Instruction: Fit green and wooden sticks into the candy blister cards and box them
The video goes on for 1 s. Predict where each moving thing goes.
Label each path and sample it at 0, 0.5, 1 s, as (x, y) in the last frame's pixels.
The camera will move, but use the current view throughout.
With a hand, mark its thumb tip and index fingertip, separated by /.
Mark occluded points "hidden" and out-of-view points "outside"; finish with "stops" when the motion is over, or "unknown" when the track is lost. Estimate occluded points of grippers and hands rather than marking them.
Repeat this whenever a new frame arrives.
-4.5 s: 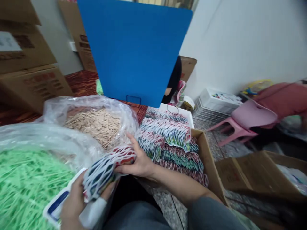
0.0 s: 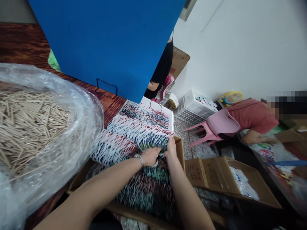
left hand: (156, 162)/(163, 152) (151, 196)/(152, 185) outside

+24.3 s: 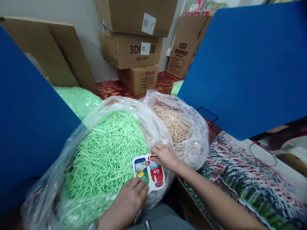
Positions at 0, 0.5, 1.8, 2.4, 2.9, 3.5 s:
candy blister card with soda bottle print: (149, 172) (147, 164) (150, 157) (153, 154) (150, 154) (145, 151)
left hand: (146, 198)/(149, 189) (144, 174)/(140, 156) (152, 159)/(146, 165) (156, 156)/(153, 161) (155, 155)/(153, 155) (153, 157)/(150, 155)
right hand: (151, 158)/(153, 155) (154, 153)/(154, 154) (152, 144)/(155, 150) (154, 140)/(150, 140) (152, 138)/(149, 138) (153, 142)/(148, 141)

